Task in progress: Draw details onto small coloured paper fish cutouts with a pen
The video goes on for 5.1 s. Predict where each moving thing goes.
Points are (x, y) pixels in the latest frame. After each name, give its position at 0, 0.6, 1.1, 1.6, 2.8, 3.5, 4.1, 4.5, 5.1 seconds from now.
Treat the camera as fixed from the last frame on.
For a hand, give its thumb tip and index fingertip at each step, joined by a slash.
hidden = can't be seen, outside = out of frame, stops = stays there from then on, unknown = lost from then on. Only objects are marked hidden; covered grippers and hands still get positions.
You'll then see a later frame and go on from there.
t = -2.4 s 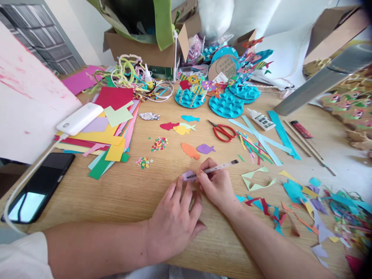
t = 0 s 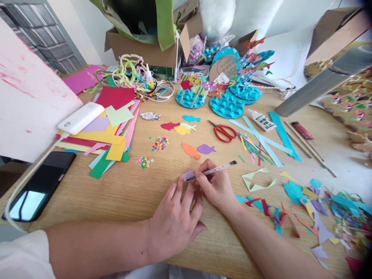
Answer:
white pen with black ends: (210, 171) (229, 172) (229, 173) (226, 173) (220, 169) (213, 166) (213, 166) (210, 166) (209, 166)
right hand: (195, 174)/(200, 177) (206, 170)/(210, 175) (208, 169)/(212, 174) (206, 170)/(211, 174) (205, 166)/(208, 171) (195, 166)/(201, 168) stops

